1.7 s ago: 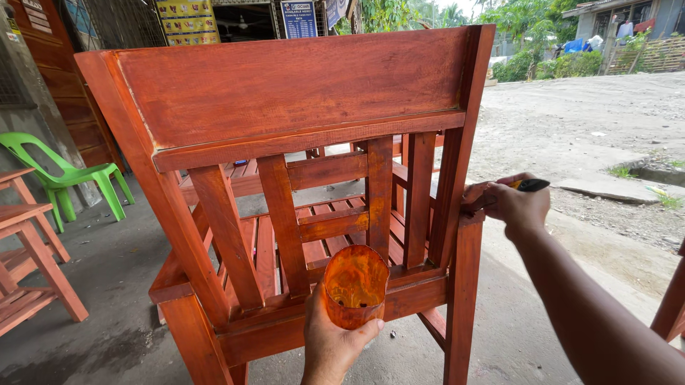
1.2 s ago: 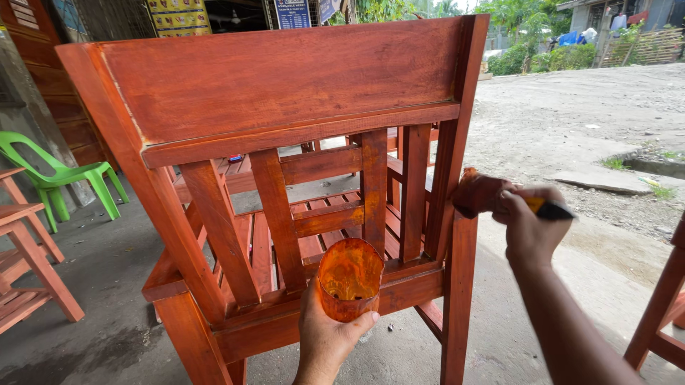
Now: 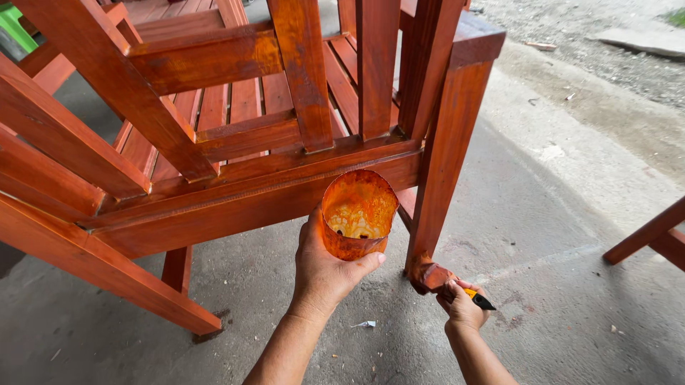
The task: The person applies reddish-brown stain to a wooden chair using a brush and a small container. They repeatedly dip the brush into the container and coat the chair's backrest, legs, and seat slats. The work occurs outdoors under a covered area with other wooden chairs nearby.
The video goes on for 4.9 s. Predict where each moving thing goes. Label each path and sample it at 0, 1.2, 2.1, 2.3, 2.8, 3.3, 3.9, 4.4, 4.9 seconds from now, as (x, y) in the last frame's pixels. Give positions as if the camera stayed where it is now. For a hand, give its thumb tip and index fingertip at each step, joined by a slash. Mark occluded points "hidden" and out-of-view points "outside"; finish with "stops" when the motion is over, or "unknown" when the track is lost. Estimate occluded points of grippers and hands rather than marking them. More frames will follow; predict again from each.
orange-stained plastic cup: (358, 214) (312, 203) (79, 241) (34, 258) (81, 261) (86, 259) (57, 245) outside outside
cloth-wrapped brush with yellow and black handle: (449, 284) (507, 157) (202, 247) (102, 200) (241, 302) (249, 327) (129, 215) (64, 194) (113, 213)
left hand: (381, 256)/(333, 201) (342, 241)/(297, 195) (141, 258)/(38, 258) (108, 266)/outside (137, 275)/(35, 279) (137, 273)/(42, 277) (123, 249)/(3, 265) (61, 261)/outside (61, 229)/outside
right hand: (451, 271)/(463, 274) (497, 162)/(512, 165) (221, 279)/(211, 278) (141, 257)/(130, 249) (249, 336)/(242, 332) (257, 335)/(251, 337) (148, 225)/(129, 220) (97, 216)/(66, 212) (142, 223)/(109, 223)

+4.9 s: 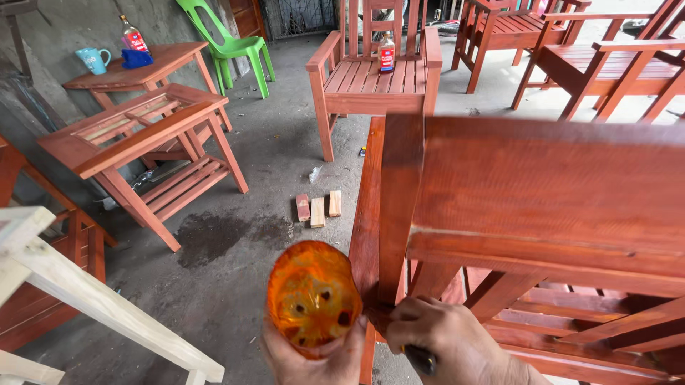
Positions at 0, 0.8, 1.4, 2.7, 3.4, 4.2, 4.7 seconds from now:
orange-stained plastic cup: (314, 298) (319, 228) (336, 204) (435, 159) (387, 190) (354, 192) (345, 178)
cloth-wrapped brush with yellow and black handle: (398, 334) (451, 271) (502, 196) (569, 159) (520, 196) (470, 301) (441, 302)
left hand: (355, 322)/(274, 301) (358, 268)/(255, 209) (396, 252)/(273, 154) (488, 205)/(379, 111) (418, 240)/(354, 147) (388, 241)/(307, 169) (380, 230)/(299, 150)
right hand: (414, 349)/(400, 347) (462, 284)/(452, 285) (494, 226)/(494, 229) (619, 139)/(581, 110) (642, 264)/(575, 178) (506, 369)/(513, 324) (455, 355)/(472, 298)

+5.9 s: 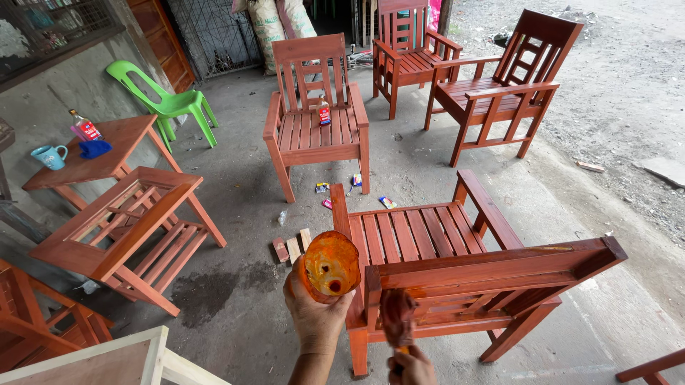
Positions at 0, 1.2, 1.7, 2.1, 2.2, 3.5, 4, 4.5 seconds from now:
orange-stained plastic cup: (330, 266) (339, 259) (350, 276) (361, 287) (366, 288) (343, 265) (334, 266) (356, 253)
cloth-wrapped brush with yellow and black handle: (398, 326) (429, 313) (434, 296) (396, 306) (387, 306) (424, 322) (394, 324) (395, 320)
left hand: (356, 288)/(300, 256) (364, 287)/(308, 249) (381, 296)/(331, 255) (383, 304)/(342, 260) (385, 306)/(345, 262) (365, 288)/(314, 256) (355, 290)/(308, 252) (375, 278)/(329, 239)
right hand: (394, 345)/(397, 336) (417, 330)/(418, 332) (445, 325)/(441, 318) (433, 327)/(426, 314) (418, 322)/(422, 320) (430, 346)/(433, 328) (389, 340)/(395, 329) (389, 332)/(391, 324)

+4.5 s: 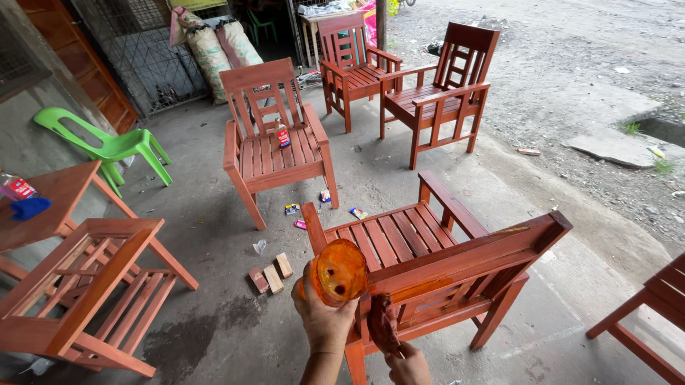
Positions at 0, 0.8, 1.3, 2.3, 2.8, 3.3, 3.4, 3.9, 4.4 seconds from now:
orange-stained plastic cup: (338, 273) (334, 278) (341, 280) (345, 267) (381, 243) (407, 233) (411, 231) (429, 210) (458, 208)
cloth-wrapped brush with yellow and black handle: (385, 330) (388, 326) (401, 323) (403, 318) (500, 281) (479, 288) (480, 291) (516, 277) (459, 309)
left hand: (360, 293)/(310, 264) (361, 298)/(306, 269) (370, 300)/(310, 273) (371, 288)/(313, 260) (405, 265)/(352, 235) (431, 253)/(383, 223) (434, 251)/(384, 219) (452, 236)/(402, 196) (474, 238)/(433, 189)
right hand: (382, 344)/(383, 335) (398, 357)/(403, 334) (408, 334)/(409, 342) (416, 331)/(420, 334) (517, 289)/(508, 293) (478, 304)/(477, 304) (482, 307)/(481, 309) (511, 290)/(507, 293) (455, 329)/(453, 328)

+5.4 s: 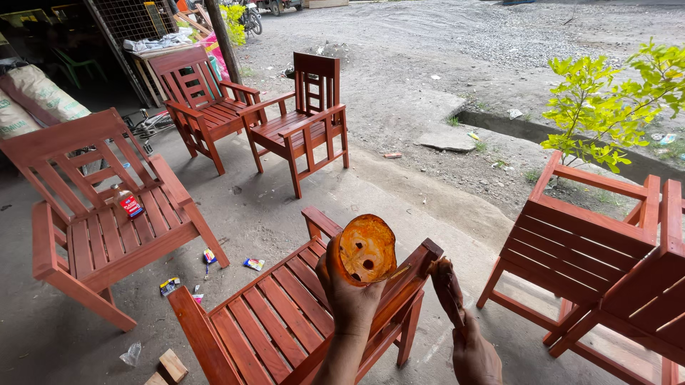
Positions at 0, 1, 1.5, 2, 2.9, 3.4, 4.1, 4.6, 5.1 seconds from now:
orange-stained plastic cup: (364, 250) (369, 249) (366, 249) (362, 250) (362, 250) (349, 242) (338, 240) (358, 234) (360, 226)
cloth-wrapped brush with yellow and black handle: (449, 296) (441, 292) (432, 303) (420, 326) (440, 285) (432, 298) (385, 323) (412, 304) (413, 299)
left hand: (386, 274)/(336, 237) (393, 270)/(337, 238) (390, 270)/(336, 239) (385, 274)/(330, 241) (387, 275)/(331, 241) (375, 262)/(316, 236) (370, 249)/(306, 245) (387, 245)/(329, 235) (391, 237)/(332, 224)
right hand: (458, 329)/(467, 309) (445, 324)/(454, 304) (436, 324)/(438, 323) (428, 347)/(431, 351) (442, 316)/(451, 302) (449, 310)/(446, 309) (389, 327)/(373, 314) (430, 318)/(435, 322) (425, 308)/(426, 314)

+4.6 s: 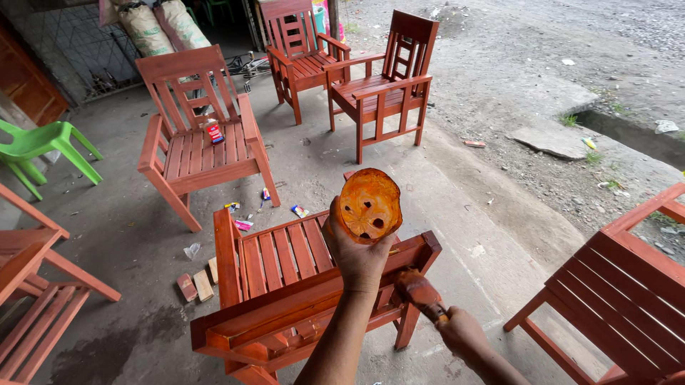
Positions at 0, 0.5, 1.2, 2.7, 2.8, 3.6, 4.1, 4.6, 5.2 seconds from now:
orange-stained plastic cup: (368, 206) (374, 199) (372, 197) (337, 208) (336, 211) (340, 199) (330, 202) (329, 205) (341, 187)
cloth-wrapped brush with yellow and black handle: (424, 296) (424, 291) (424, 287) (424, 284) (428, 284) (427, 288) (400, 305) (336, 336) (444, 285)
left hand: (397, 226)/(337, 199) (403, 219)/(346, 189) (401, 220)/(340, 190) (368, 229)/(308, 206) (369, 230)/(306, 206) (370, 222)/(307, 191) (356, 228)/(301, 190) (356, 231)/(301, 193) (369, 211)/(312, 180)
right hand: (437, 316)/(442, 322) (433, 305)/(434, 311) (447, 310)/(439, 294) (435, 300)/(437, 297) (433, 303)/(431, 297) (436, 290)/(427, 291) (406, 307)/(396, 312) (337, 339)/(329, 341) (446, 289)/(443, 292)

